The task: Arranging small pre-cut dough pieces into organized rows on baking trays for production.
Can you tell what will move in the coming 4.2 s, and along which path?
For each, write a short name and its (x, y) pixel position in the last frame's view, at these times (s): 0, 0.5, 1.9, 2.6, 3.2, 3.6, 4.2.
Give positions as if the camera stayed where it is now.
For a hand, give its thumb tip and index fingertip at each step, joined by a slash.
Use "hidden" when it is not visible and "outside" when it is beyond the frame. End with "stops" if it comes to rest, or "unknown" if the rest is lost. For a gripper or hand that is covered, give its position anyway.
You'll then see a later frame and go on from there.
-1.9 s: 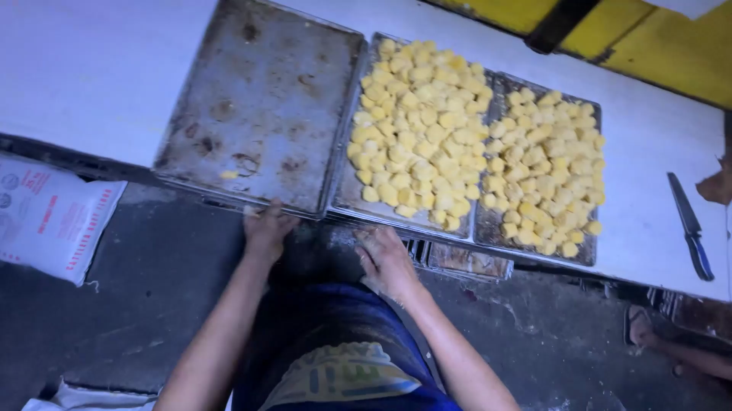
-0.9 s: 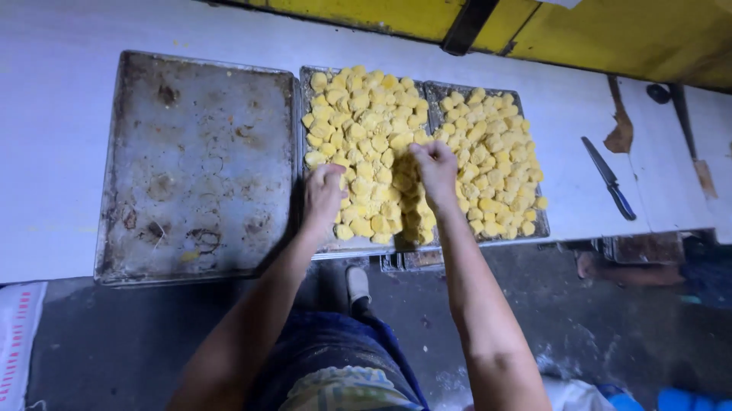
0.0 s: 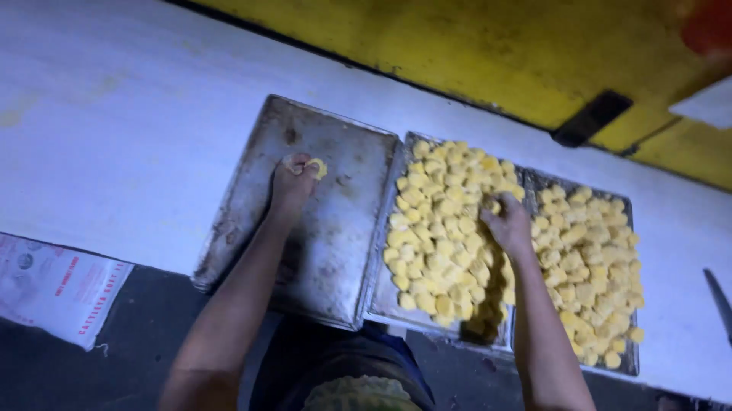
handful of yellow dough pieces: (316, 169) (314, 127) (276, 119) stops
handful of yellow dough pieces: (494, 207) (333, 130) (373, 144) (378, 153) stops
handful of yellow dough pieces: hidden hidden hidden hidden (448, 179) (411, 195) (301, 155)
handful of yellow dough pieces: hidden hidden hidden hidden hidden (487, 168) (324, 162)
left hand: (315, 167)/(311, 161) (310, 119)/(311, 116) (330, 138)/(329, 122) (424, 170)/(432, 160) (464, 184)/(460, 179) (427, 195)/(413, 182) (298, 150)/(297, 144)
right hand: (481, 212)/(489, 200) (321, 130)/(330, 121) (365, 147)/(380, 132) (430, 222)/(444, 208) (505, 196)/(507, 197) (474, 174)/(484, 164) (314, 164)/(326, 163)

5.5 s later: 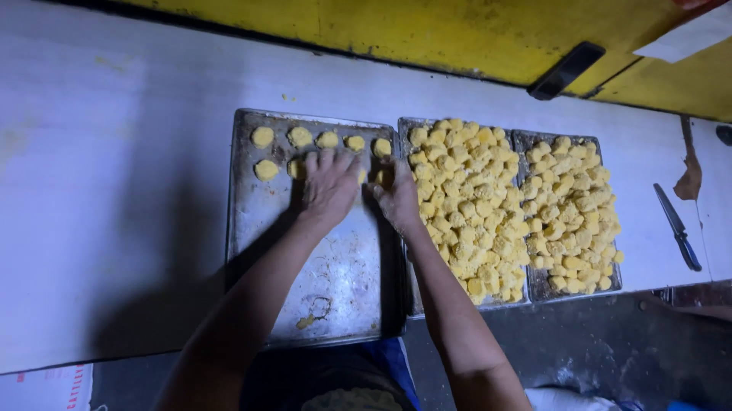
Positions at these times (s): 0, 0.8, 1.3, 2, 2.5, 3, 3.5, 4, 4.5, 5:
handful of yellow dough pieces: hidden hidden hidden (402, 196) (286, 205) (273, 208) (259, 211) stops
handful of yellow dough pieces: hidden hidden hidden (460, 153) (327, 208) (347, 206) (374, 210) stops
handful of yellow dough pieces: hidden hidden hidden hidden hidden hidden hidden hidden (501, 237) (531, 202)
left hand: (355, 186)/(358, 163) (306, 136)/(290, 105) (442, 184)/(435, 174) (425, 199)/(408, 193) (296, 206)/(281, 195) (316, 221)/(312, 199) (353, 217)/(353, 203) (262, 222)/(261, 209) (395, 226)/(396, 217) (495, 211)/(489, 210)
right hand: (367, 187)/(380, 160) (416, 199)/(426, 182) (448, 173)/(447, 154) (457, 161)/(460, 151) (325, 216)/(330, 205) (337, 219)/(350, 201) (364, 219)/(380, 200) (396, 200)/(410, 189) (516, 234)/(507, 227) (512, 204)/(517, 191)

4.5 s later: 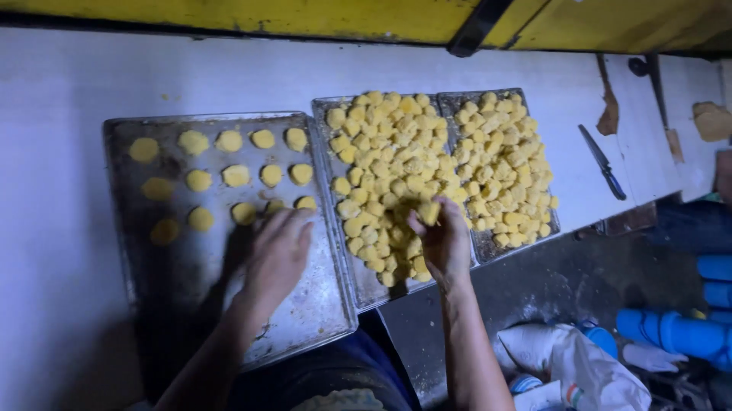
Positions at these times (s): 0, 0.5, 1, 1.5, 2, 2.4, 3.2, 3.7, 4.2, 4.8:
handful of yellow dough pieces: hidden hidden hidden (345, 240) (206, 255) (162, 276) (157, 268) (163, 265) (164, 272) (159, 270)
handful of yellow dough pieces: (429, 211) (435, 166) (439, 124) (358, 177) (247, 249) (287, 233) (305, 231) stops
left hand: (315, 223)/(314, 212) (424, 182)/(418, 182) (451, 159)/(437, 150) (379, 244)/(357, 228) (207, 269)/(195, 256) (167, 293)/(143, 269) (278, 258)/(269, 236) (168, 287)/(139, 257) (166, 291)/(155, 273) (404, 231)/(396, 221)
right hand: (445, 204)/(436, 199) (442, 170)/(445, 156) (451, 122)/(456, 121) (423, 125)/(422, 114) (223, 276)/(233, 258) (264, 260)/(278, 243) (298, 254)/(304, 226) (299, 264)/(308, 224) (339, 293)/(347, 265) (451, 234)/(451, 221)

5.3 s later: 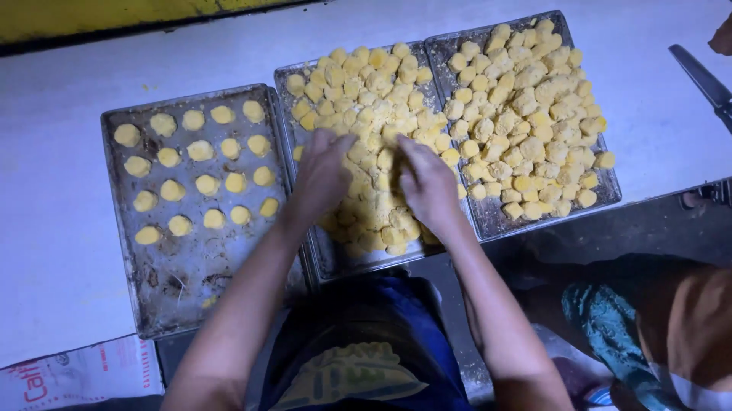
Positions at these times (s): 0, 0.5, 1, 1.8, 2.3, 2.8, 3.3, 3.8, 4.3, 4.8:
handful of yellow dough pieces: hidden (309, 193) (180, 284) (158, 269) (148, 270) stops
handful of yellow dough pieces: (400, 154) (417, 119) (326, 173) (257, 243) (269, 245) stops
handful of yellow dough pieces: hidden hidden hidden hidden hidden hidden hidden hidden (371, 222) (267, 266)
handful of yellow dough pieces: hidden hidden hidden hidden hidden hidden (397, 211) (378, 224) (377, 225) (358, 238)
left hand: (346, 170)/(356, 142) (299, 174)/(306, 162) (184, 281)/(176, 275) (133, 293)/(116, 268) (204, 265)/(196, 249) (244, 269)/(234, 245) (321, 231)/(307, 214) (326, 245)/(324, 232) (322, 248)/(311, 230) (194, 305)/(192, 295)
right hand: (404, 171)/(395, 142) (394, 123)/(412, 108) (307, 196)/(300, 178) (228, 272)/(231, 240) (234, 267)/(242, 243) (279, 251)/(287, 230) (368, 215)/(379, 204) (362, 233)/(360, 216) (346, 230)/(351, 209) (330, 253)/(335, 239)

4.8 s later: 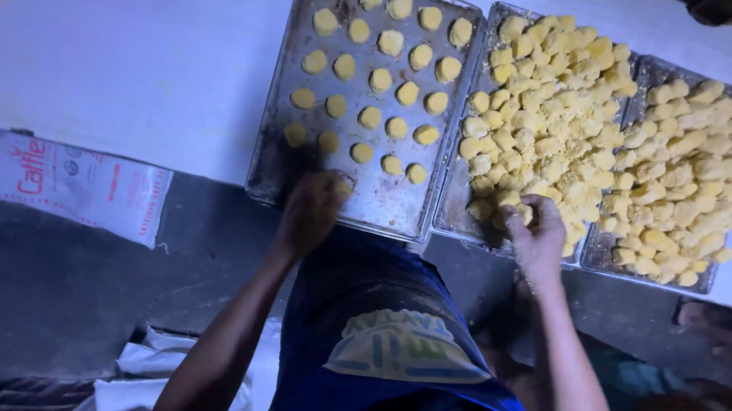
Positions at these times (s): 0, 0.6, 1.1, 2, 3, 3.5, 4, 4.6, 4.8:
stained metal baking tray: (368, 103) (368, 103) (368, 103) (368, 103) (363, 101) (290, 121) (62, 103) outside hidden
dark-speckled metal baking tray: hidden hidden hidden hidden hidden (414, 100) (414, 100) (363, 102) (352, 106)
handful of yellow dough pieces: (341, 186) (320, 185) (299, 186) (299, 186) (299, 186) (299, 186) (299, 186) hidden hidden
handful of yellow dough pieces: (517, 210) (379, 200) (405, 217) (406, 207) (390, 202) (390, 202) (390, 202) hidden hidden
left hand: (347, 193)/(344, 182) (293, 173)/(283, 155) (358, 215)/(364, 178) (375, 221)/(381, 180) (246, 138)/(252, 147) (157, 168)/(177, 169) (65, 236)/(103, 207) (93, 135)/(87, 129) (256, 119)/(255, 116)
right hand: (510, 212)/(522, 202) (362, 199)/(378, 183) (385, 216)/(410, 194) (385, 210)/(411, 189) (421, 238)/(424, 231) (392, 226)/(397, 204) (149, 233)/(160, 186) (298, 225)/(299, 195) (327, 235)/(333, 208)

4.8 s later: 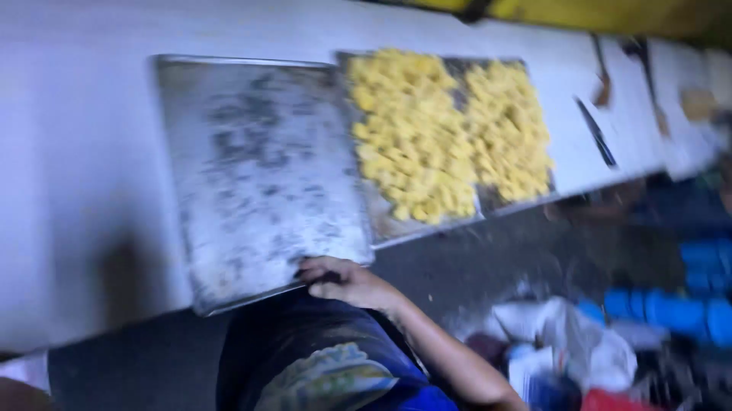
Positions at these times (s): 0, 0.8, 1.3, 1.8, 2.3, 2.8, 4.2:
handful of yellow dough pieces: hidden hidden hidden (434, 158) (406, 195) (254, 133) (186, 71)
handful of yellow dough pieces: hidden (455, 208) (510, 171) (468, 166) (484, 136) (351, 125) (305, 81)
left hand: (175, 224)/(171, 221) (440, 219)/(427, 208) (469, 168)/(457, 155) (442, 166)/(436, 142) (414, 198)/(402, 181) (258, 130)/(245, 121) (195, 79)/(179, 61)
right hand: (310, 293)/(299, 267) (454, 221)/(461, 215) (498, 164)/(505, 170) (460, 170)/(471, 162) (480, 152)/(474, 136) (349, 123)/(353, 122) (299, 95)/(304, 75)

